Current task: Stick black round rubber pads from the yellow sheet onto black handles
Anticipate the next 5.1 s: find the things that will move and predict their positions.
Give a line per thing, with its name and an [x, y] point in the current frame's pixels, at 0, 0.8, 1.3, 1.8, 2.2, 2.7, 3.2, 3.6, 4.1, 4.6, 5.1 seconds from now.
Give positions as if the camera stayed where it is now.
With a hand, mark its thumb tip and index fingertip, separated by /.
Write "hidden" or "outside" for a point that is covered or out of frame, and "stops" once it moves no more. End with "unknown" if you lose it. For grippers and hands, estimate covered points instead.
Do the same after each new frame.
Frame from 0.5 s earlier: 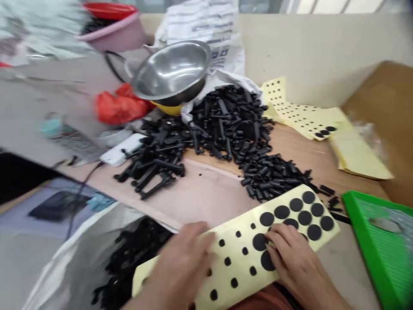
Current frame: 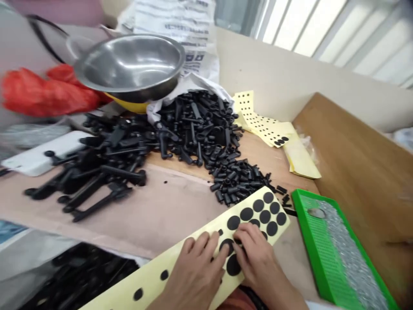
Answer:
yellow sheet of black pads: [210, 254] hidden hidden hidden [246, 239] stops
black crank handle: hidden hidden hidden [186, 182] [200, 187] [222, 226] [222, 231] stops
black round rubber pad: [226, 247] hidden hidden hidden [242, 238] [240, 227] [238, 227] [236, 227] stops
left hand: [225, 262]/[228, 245] [184, 234]/[193, 226] [113, 168]/[105, 160] [176, 181]/[180, 168] [199, 190]/[202, 184] [231, 229]/[228, 217] [229, 236]/[231, 222] [230, 237]/[233, 224] [229, 238]/[235, 225] [228, 240]/[234, 226] [231, 236]/[235, 226]

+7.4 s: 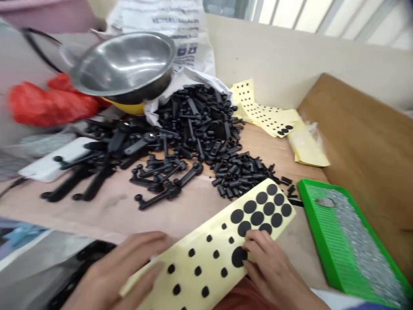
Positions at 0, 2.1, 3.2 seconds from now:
yellow sheet of black pads: [216, 250] [252, 215] [252, 215]
black crank handle: [188, 177] [197, 180] [222, 229]
black round rubber pad: [239, 257] [260, 243] [240, 226]
right hand: [252, 258]/[243, 257] [269, 245]/[272, 252] [248, 225]/[252, 230]

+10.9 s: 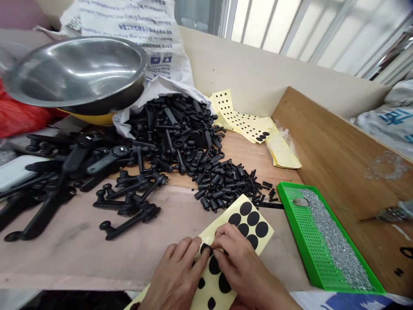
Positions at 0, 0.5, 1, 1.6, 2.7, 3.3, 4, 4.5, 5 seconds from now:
yellow sheet of black pads: [216, 257] [215, 259] [222, 244] [221, 258] [221, 258] [221, 258] [221, 258] [221, 258] [206, 260]
black crank handle: [130, 224] [130, 224] [130, 224] [151, 214] [196, 244] [196, 244] [193, 245] [180, 272] hidden
black round rubber pad: [206, 250] [205, 250] [203, 254] [216, 249] [212, 239] [211, 239] [208, 241] [193, 261] hidden
left hand: [193, 261]/[208, 251] [192, 263]/[208, 251] [178, 262]/[191, 252] [156, 218]/[161, 207] [202, 253]/[213, 231] [204, 247]/[212, 230] [207, 241]/[209, 237] [185, 258]/[191, 248] [201, 292]/[215, 274]
right hand: [219, 248]/[212, 256] [220, 245]/[215, 252] [220, 256]/[215, 261] [227, 250]/[231, 252] [219, 243]/[225, 243] [220, 242]/[224, 243] [217, 241]/[221, 244] [204, 270]/[204, 262] [228, 261]/[220, 264]

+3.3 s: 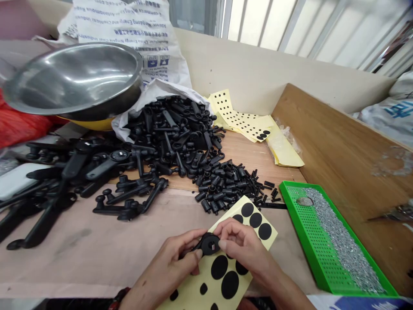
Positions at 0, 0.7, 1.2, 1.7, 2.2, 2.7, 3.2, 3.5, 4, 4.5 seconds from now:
yellow sheet of black pads: [223, 263] [223, 263] [223, 263] [208, 264] [208, 266] [221, 253] [235, 239] [228, 264] stops
black crank handle: [197, 248] [193, 249] [180, 278] hidden hidden hidden hidden hidden hidden hidden
black crank handle: [153, 195] [153, 195] [153, 195] [153, 195] [153, 195] [152, 194] [164, 189] [195, 234] [205, 245] [204, 247]
black round rubber pad: [210, 245] [208, 245] [191, 265] hidden hidden hidden hidden hidden hidden hidden
black round rubber pad: [219, 266] [219, 266] [219, 266] [219, 266] [218, 273] [230, 269] [245, 265] [225, 244] [222, 243] [219, 245]
left hand: [205, 251]/[213, 233] [207, 246]/[210, 240] [186, 263]/[192, 252] [203, 298]/[217, 279] [210, 287]/[220, 273] [148, 212]/[151, 195] [158, 194]/[169, 181] [202, 236]/[205, 218] [214, 253]/[220, 230] [211, 256]/[219, 231]
right hand: [221, 246]/[225, 247] [218, 245]/[223, 248] [205, 276]/[205, 267] [231, 264]/[222, 268] [229, 266]/[226, 277] unknown

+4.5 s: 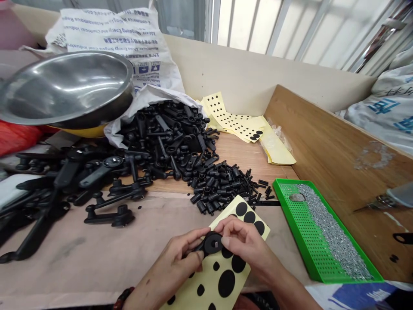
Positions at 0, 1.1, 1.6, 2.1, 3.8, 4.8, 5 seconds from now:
yellow sheet of black pads: [218, 263] [218, 263] [218, 263] [198, 284] [219, 263] stops
black crank handle: [200, 248] [192, 254] [175, 302] hidden hidden hidden hidden
black crank handle: [108, 219] [108, 219] [108, 219] [108, 219] [139, 225] [194, 256] [194, 257]
black round rubber pad: [213, 244] [203, 250] [191, 291] hidden hidden hidden hidden
black round rubber pad: [226, 282] [226, 282] [226, 283] [226, 284] [219, 275] [207, 246] [206, 246]
left hand: [207, 255]/[214, 231] [204, 247]/[203, 244] [185, 298]/[193, 277] outside/[185, 308] [141, 227]/[146, 212] [200, 253]/[209, 233] [201, 254]/[213, 234]
right hand: [222, 242]/[228, 244] [223, 232]/[215, 236] [200, 266]/[192, 266] [238, 280]/[231, 282] [228, 267]/[236, 273] [217, 245]/[223, 247] [217, 246]/[223, 247]

